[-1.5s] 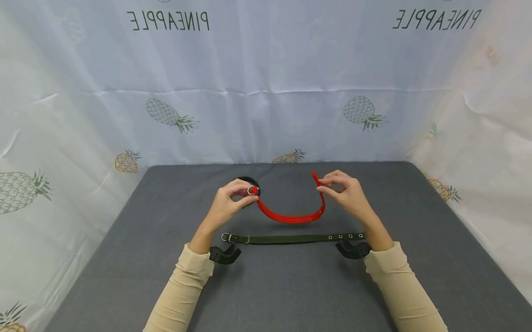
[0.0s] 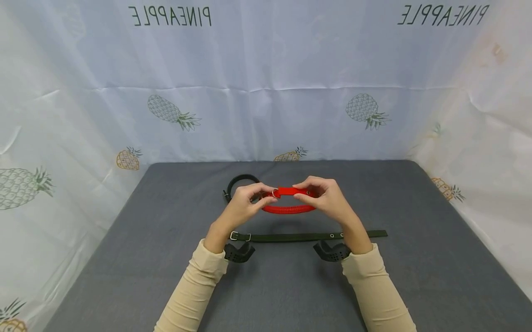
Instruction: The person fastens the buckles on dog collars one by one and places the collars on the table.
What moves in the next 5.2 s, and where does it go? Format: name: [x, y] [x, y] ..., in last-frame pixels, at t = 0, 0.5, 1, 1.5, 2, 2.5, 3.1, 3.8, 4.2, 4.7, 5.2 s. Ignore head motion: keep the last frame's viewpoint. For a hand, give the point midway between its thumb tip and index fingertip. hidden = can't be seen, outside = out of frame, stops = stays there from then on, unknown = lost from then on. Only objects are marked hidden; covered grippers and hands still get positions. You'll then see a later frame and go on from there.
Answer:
red dog collar: [288, 209] [287, 210] [286, 211] [285, 221] stops
right hand: [295, 195] [293, 198] [292, 200] [280, 201] [283, 195] [285, 194] [284, 196] [283, 198] [284, 195] [279, 196] [280, 197]

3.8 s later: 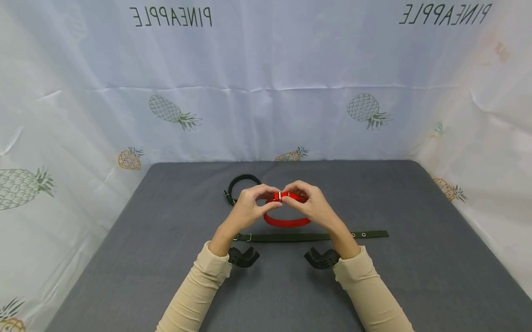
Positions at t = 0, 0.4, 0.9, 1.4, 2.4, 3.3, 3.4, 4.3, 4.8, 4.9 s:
left hand: [281, 203] [279, 198] [279, 196] [280, 197] [274, 196] [270, 193] [270, 193] [264, 185] [269, 188] [271, 189]

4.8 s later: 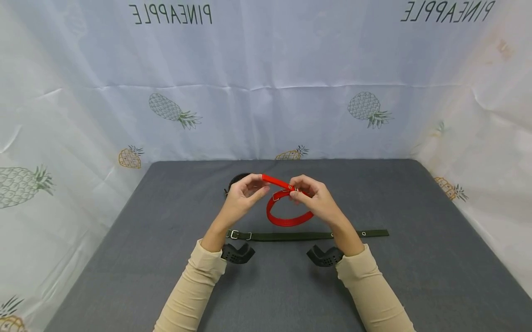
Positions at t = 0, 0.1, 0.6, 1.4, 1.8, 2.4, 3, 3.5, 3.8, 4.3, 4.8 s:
left hand: [269, 187] [272, 188] [282, 195] [283, 200] stops

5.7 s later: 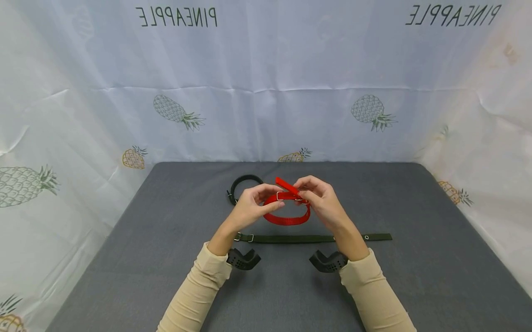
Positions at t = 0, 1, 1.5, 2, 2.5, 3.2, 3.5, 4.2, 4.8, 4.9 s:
right hand: [298, 190] [296, 189] [293, 194] [293, 194] [296, 196] [297, 198] [297, 199] [297, 201] [294, 200] [292, 198]

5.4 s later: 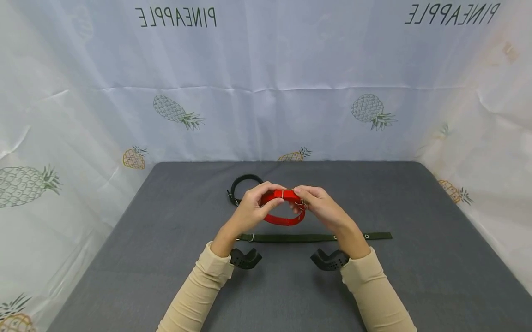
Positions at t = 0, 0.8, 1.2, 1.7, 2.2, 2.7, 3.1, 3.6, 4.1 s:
red dog collar: [283, 208] [283, 207] [280, 203] [281, 197] [290, 185] [292, 180] [289, 178] [287, 180] [287, 185]
left hand: [285, 200] [283, 196] [277, 190] [269, 183] [240, 171] [238, 172] [237, 171] [240, 172] [246, 181]
right hand: [291, 197] [295, 194] [298, 194] [298, 193] [301, 184] [299, 180] [297, 180] [294, 186] [290, 194]

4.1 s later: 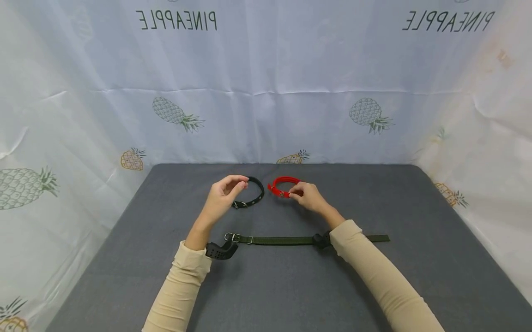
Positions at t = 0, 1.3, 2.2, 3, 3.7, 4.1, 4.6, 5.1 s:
olive green dog collar: [303, 241] [303, 241] [303, 241] [303, 241] [302, 239] [301, 228] [299, 218] [300, 216]
left hand: [245, 183] [237, 216] [235, 228] [242, 240] [240, 240] [237, 231] [232, 222] [234, 218]
right hand: [289, 197] [296, 200] [355, 228] [361, 247] [362, 244] [361, 233] [365, 225] [371, 227]

